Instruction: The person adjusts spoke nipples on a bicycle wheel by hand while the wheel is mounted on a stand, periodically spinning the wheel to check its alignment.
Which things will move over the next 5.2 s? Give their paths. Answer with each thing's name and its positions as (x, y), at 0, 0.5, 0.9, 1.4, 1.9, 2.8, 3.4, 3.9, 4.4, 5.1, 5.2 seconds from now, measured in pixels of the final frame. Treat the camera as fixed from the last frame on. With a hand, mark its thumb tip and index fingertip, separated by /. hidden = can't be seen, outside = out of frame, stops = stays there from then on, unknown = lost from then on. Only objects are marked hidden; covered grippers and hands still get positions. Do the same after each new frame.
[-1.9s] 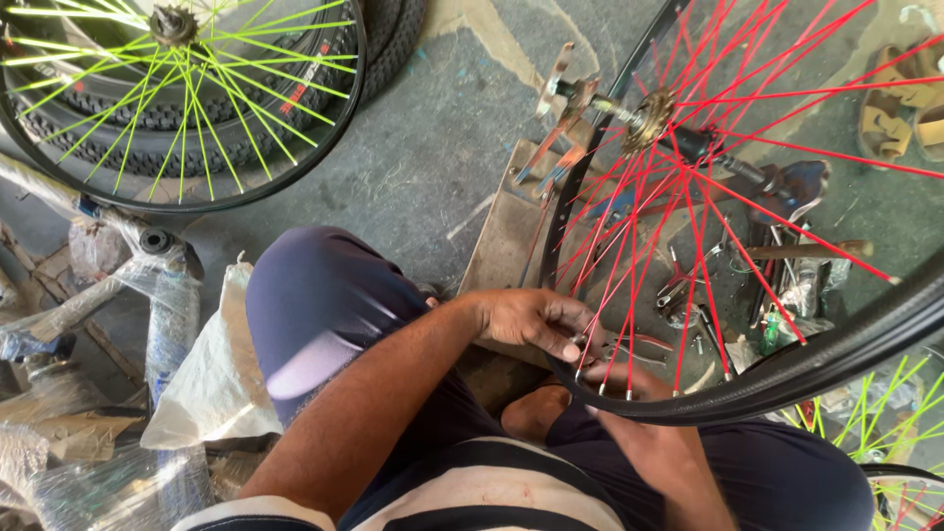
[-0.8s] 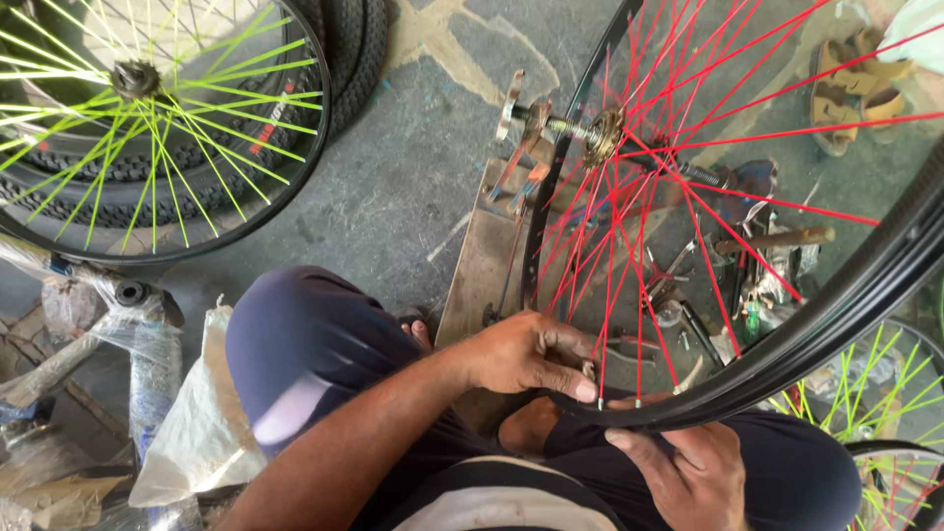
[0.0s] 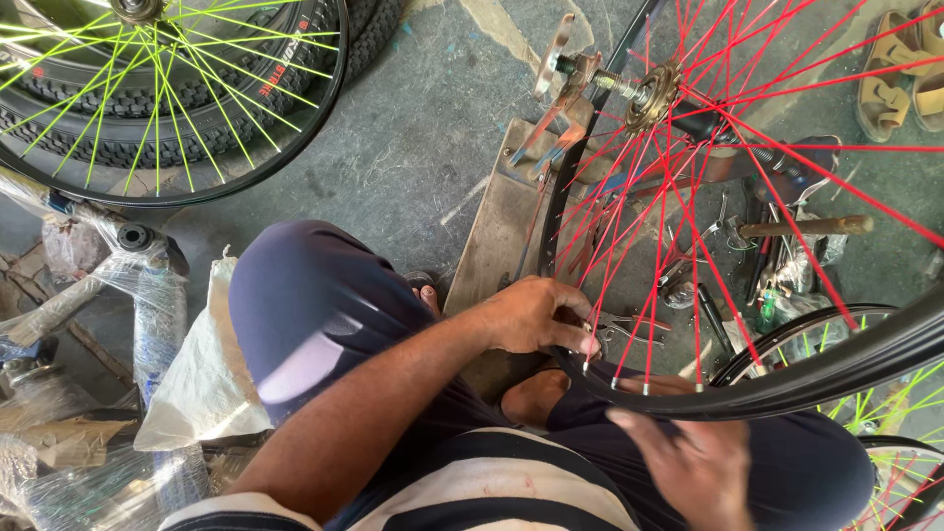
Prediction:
black bicycle wheel with red spokes: (696, 121) (698, 131) (706, 120) (707, 123) (701, 124) (694, 137) (696, 127) (697, 122) (692, 128) (732, 116) (701, 119)
round metal spoke wrench: (587, 330) (585, 344) (607, 331) (583, 309) hidden hidden (591, 322) hidden hidden (588, 283) (592, 297)
left hand: (594, 350)/(594, 323) (596, 329)/(577, 306) (586, 284)/(588, 272) (590, 295)/(596, 278) (593, 331)/(581, 296) (590, 350)/(572, 318) (590, 282)/(575, 233) (590, 281)/(572, 230) (584, 279)/(574, 228) (612, 424)/(611, 383) (568, 400)/(576, 365)
right hand: (623, 407)/(638, 386) (597, 379)/(603, 354) (603, 341)/(607, 321) (581, 319)/(580, 303) (565, 368)/(580, 343) (586, 381)/(594, 355) (603, 317)/(607, 298) (570, 307)/(565, 287) (565, 300)/(573, 273) (579, 288)/(595, 273) (587, 303)/(598, 288)

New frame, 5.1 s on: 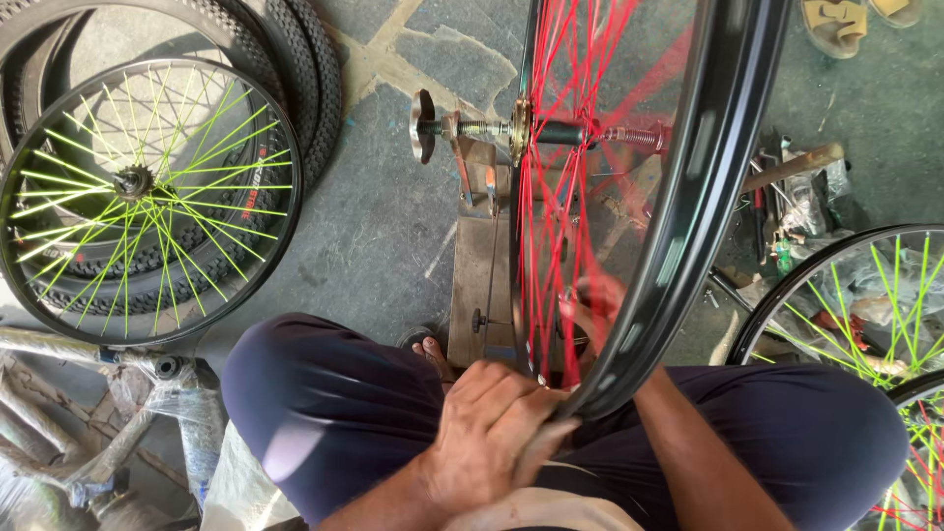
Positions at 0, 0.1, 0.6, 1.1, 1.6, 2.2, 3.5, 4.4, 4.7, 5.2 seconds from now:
black bicycle wheel with red spokes: (575, 134) (569, 139) (571, 133) (573, 133) (564, 134) (577, 141) (525, 160) (531, 159) (544, 153) (571, 143)
round metal spoke wrench: (569, 299) (575, 311) (582, 318) (582, 319) (583, 309) (545, 316) (538, 373) (537, 370) (538, 352) (554, 331)
left hand: (570, 431)/(553, 394) (541, 419)/(535, 384) (527, 407)/(525, 371) (527, 407)/(527, 371) (532, 416)/(524, 381) (541, 421)/(532, 390) (566, 459)/(555, 421) (566, 452)/(556, 414) (555, 449)/(546, 417) (524, 423)/(525, 382)
right hand: (561, 307)/(575, 288) (571, 318)/(581, 302) (582, 315)/(592, 311) (579, 315)/(576, 315) (582, 317)/(577, 298) (549, 322)/(545, 298) (554, 378)/(524, 353) (548, 373)/(518, 351) (522, 366)/(533, 348) (556, 332)/(548, 313)

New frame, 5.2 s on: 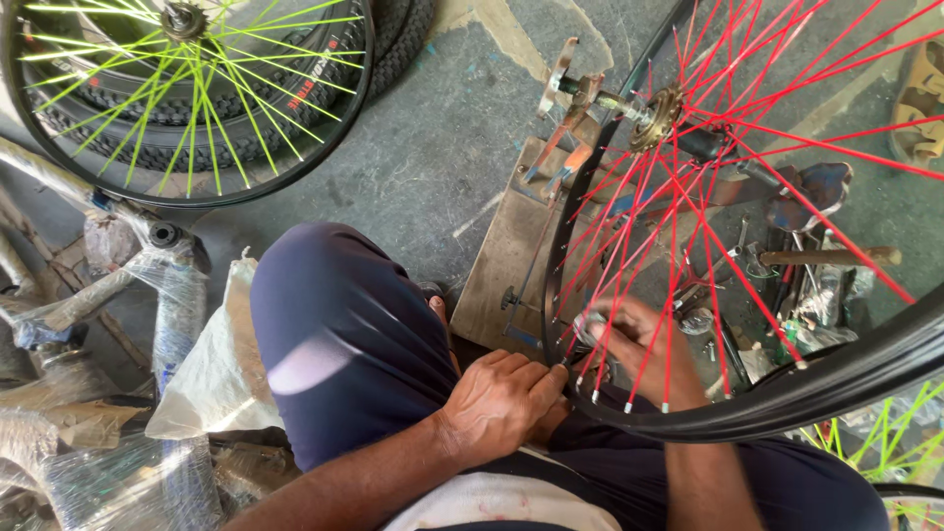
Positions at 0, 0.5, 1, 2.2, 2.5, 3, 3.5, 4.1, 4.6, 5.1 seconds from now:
black bicycle wheel with red spokes: (704, 143) (677, 139) (679, 141) (684, 136) (680, 134) (680, 135) (716, 139) (690, 132) stops
round metal spoke wrench: (588, 326) (556, 304) (552, 304) (560, 300) (556, 300) (558, 297) (582, 290) (600, 318) hidden hidden
left hand: (548, 406)/(562, 367) (546, 412)/(560, 369) (546, 397)/(561, 363) (566, 414)/(577, 373) (564, 415)/(576, 374) (562, 413)/(571, 374) (608, 449)/(598, 379) (546, 393)/(561, 351) stops
right hand: (592, 327)/(587, 306) (553, 313)/(563, 293) (538, 307)/(554, 301) (559, 301)/(560, 285) (557, 314)/(554, 284) (548, 307)/(557, 284) (571, 293)/(585, 276) (599, 319)/(619, 311) (598, 322)/(595, 314) (595, 315)/(592, 318)

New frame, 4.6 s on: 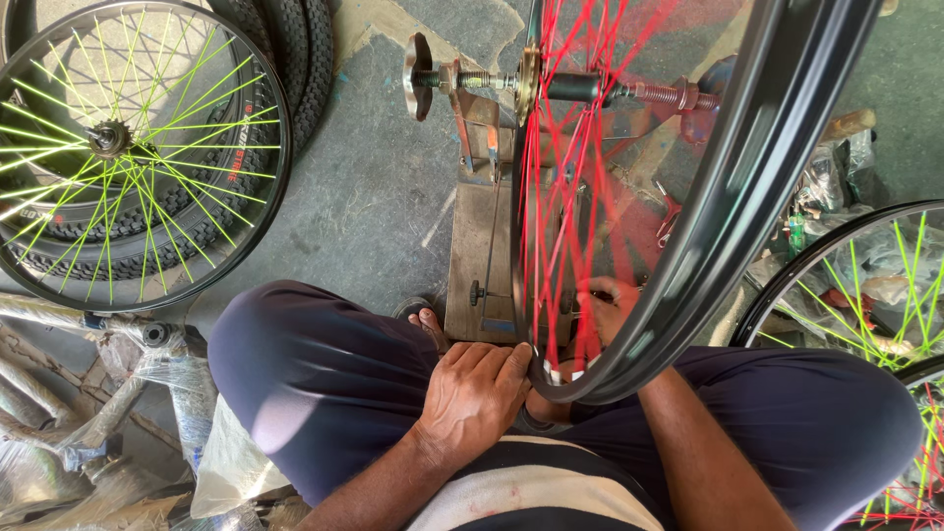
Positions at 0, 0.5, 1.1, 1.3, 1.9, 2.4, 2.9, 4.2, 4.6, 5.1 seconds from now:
black bicycle wheel with red spokes: (581, 89) (581, 89) (579, 90) (578, 91) (621, 85) (617, 91) (608, 98) (593, 96) (597, 94) (604, 97)
round metal spoke wrench: hidden hidden (586, 287) (560, 289) (550, 284) (552, 302) hidden (548, 310) (553, 311) (558, 323)
left hand: (526, 385)/(525, 343) (526, 384)/(526, 343) (525, 388)/(525, 353) (532, 398)/(528, 360) (533, 259)/(541, 245) (551, 309)/(554, 281) (559, 316)/(547, 281) (553, 333)/(552, 300) (554, 334)/(556, 299) (584, 334)/(565, 298)
right hand: (583, 293)/(581, 285) (577, 288)/(580, 290) (580, 284)/(580, 279) (563, 291)/(560, 274) (552, 292)/(552, 274) (560, 313)/(557, 288) (550, 369)/(555, 346) (577, 403)/(586, 381) (582, 406)/(589, 382) (577, 401)/(580, 383)

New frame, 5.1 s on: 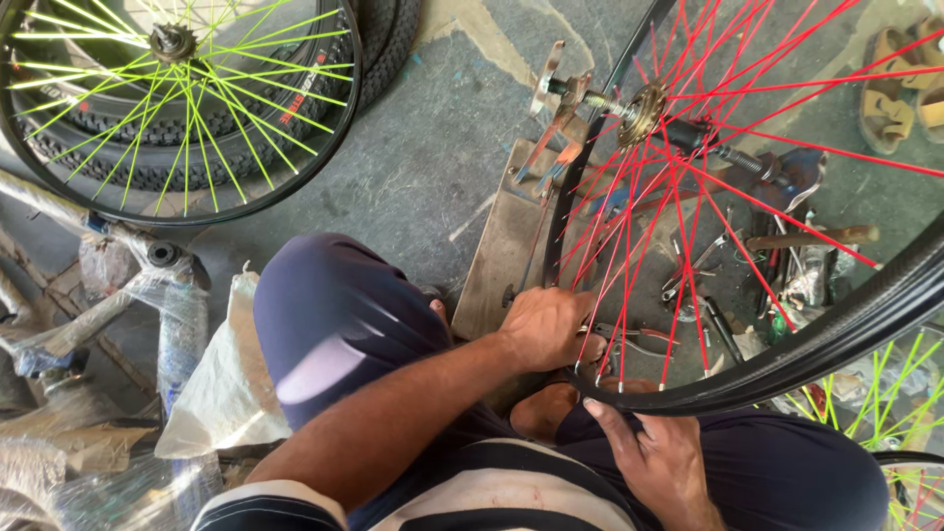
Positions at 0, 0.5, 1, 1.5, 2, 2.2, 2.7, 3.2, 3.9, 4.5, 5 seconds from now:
black bicycle wheel with red spokes: (686, 136) (672, 129) (681, 133) (683, 136) (678, 137) (666, 135) (720, 134) (667, 126) (665, 122) (663, 122) (675, 125)
round metal spoke wrench: (580, 332) (592, 346) (587, 330) (564, 301) (563, 305) hidden hidden hidden (578, 344) stops
left hand: (600, 347)/(586, 311) (596, 366)/(605, 357) (587, 269)/(565, 227) (586, 284)/(576, 240) (583, 280)/(571, 235) (576, 282)/(567, 236) (646, 432)/(636, 374) (536, 389)/(549, 349) (542, 386)/(552, 346) (541, 386)/(551, 346) (570, 412)/(568, 356)
right hand: (597, 405)/(602, 390) (636, 405)/(641, 377) (583, 341)/(584, 313) (552, 310)/(562, 283) (543, 308)/(564, 297) (547, 308)/(556, 279) (572, 287)/(582, 266) (600, 305)/(599, 298) (571, 315)/(566, 318) (581, 309)/(570, 312) (580, 312)/(571, 316)

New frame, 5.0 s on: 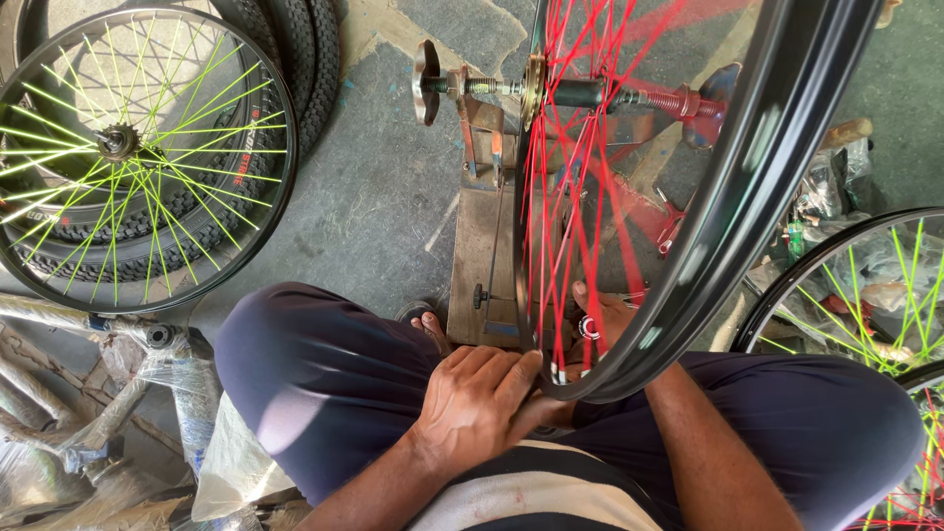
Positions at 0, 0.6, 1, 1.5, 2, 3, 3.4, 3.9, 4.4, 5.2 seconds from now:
black bicycle wheel with red spokes: (584, 94) (584, 95) (580, 90) (579, 90) (581, 93) (581, 92) (581, 91) (584, 97) (580, 106) (603, 98)
round metal spoke wrench: (590, 326) (590, 326) (598, 306) (593, 305) (590, 308) (588, 306) (591, 303) (560, 293) (552, 287) (537, 292)
left hand: (553, 409)/(537, 354) (525, 379)/(518, 351) (529, 379)/(526, 342) (528, 379)/(526, 342) (545, 394)/(536, 354) (530, 385)/(529, 347) (527, 383)/(528, 346) (526, 402)/(531, 358) (534, 397)/(535, 366) (534, 393)/(534, 365)
right hand: (582, 295)/(579, 299) (578, 287)/(586, 294) (586, 306)/(588, 284) (591, 296)/(590, 290) (588, 299)/(587, 291) (590, 298)/(588, 289) (588, 294)/(589, 284) (562, 294)/(561, 276) (555, 289)/(554, 275) (536, 300)/(541, 276)

